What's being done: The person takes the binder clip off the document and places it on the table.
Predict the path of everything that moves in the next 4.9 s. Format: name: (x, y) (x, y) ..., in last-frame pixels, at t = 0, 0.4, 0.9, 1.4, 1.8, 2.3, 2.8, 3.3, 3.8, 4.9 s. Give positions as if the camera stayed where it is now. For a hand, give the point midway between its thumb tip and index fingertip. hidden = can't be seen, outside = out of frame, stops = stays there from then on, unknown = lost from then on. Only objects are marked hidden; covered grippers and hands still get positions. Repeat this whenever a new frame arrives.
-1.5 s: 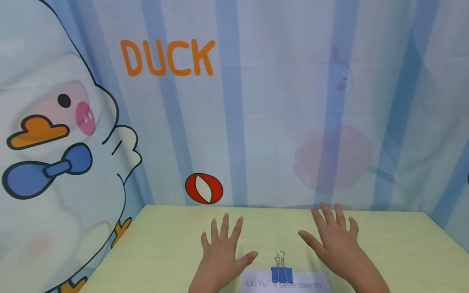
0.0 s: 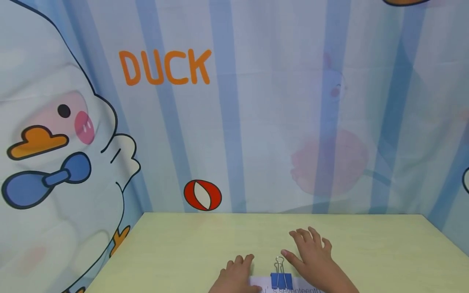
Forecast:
left hand: (255, 264) (254, 272) (255, 274) unknown
right hand: (280, 234) (281, 236) (280, 238) (279, 248) (278, 256) (278, 260) (274, 254) (274, 254) (272, 255) (274, 260)

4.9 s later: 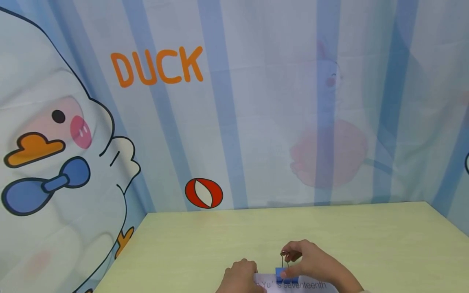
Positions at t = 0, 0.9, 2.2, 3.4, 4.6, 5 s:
blue binder clip: (287, 273) (285, 273) (284, 269) (282, 263) (298, 249) (305, 247)
right hand: (277, 254) (272, 250) (270, 247) (272, 237) (290, 224) (295, 221)

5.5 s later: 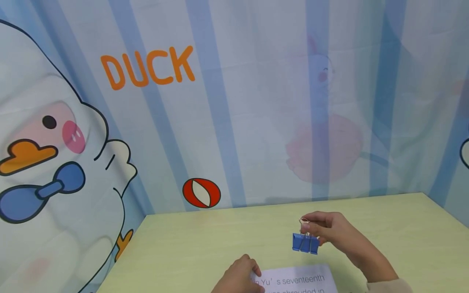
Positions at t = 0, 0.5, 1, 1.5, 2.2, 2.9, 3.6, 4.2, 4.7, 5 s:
blue binder clip: (306, 242) (311, 247) (318, 246) (322, 247) (332, 255) (345, 258) (354, 263) (358, 265) stops
right hand: (296, 215) (298, 220) (303, 219) (308, 220) (316, 227) (329, 229) (336, 234) (338, 238) stops

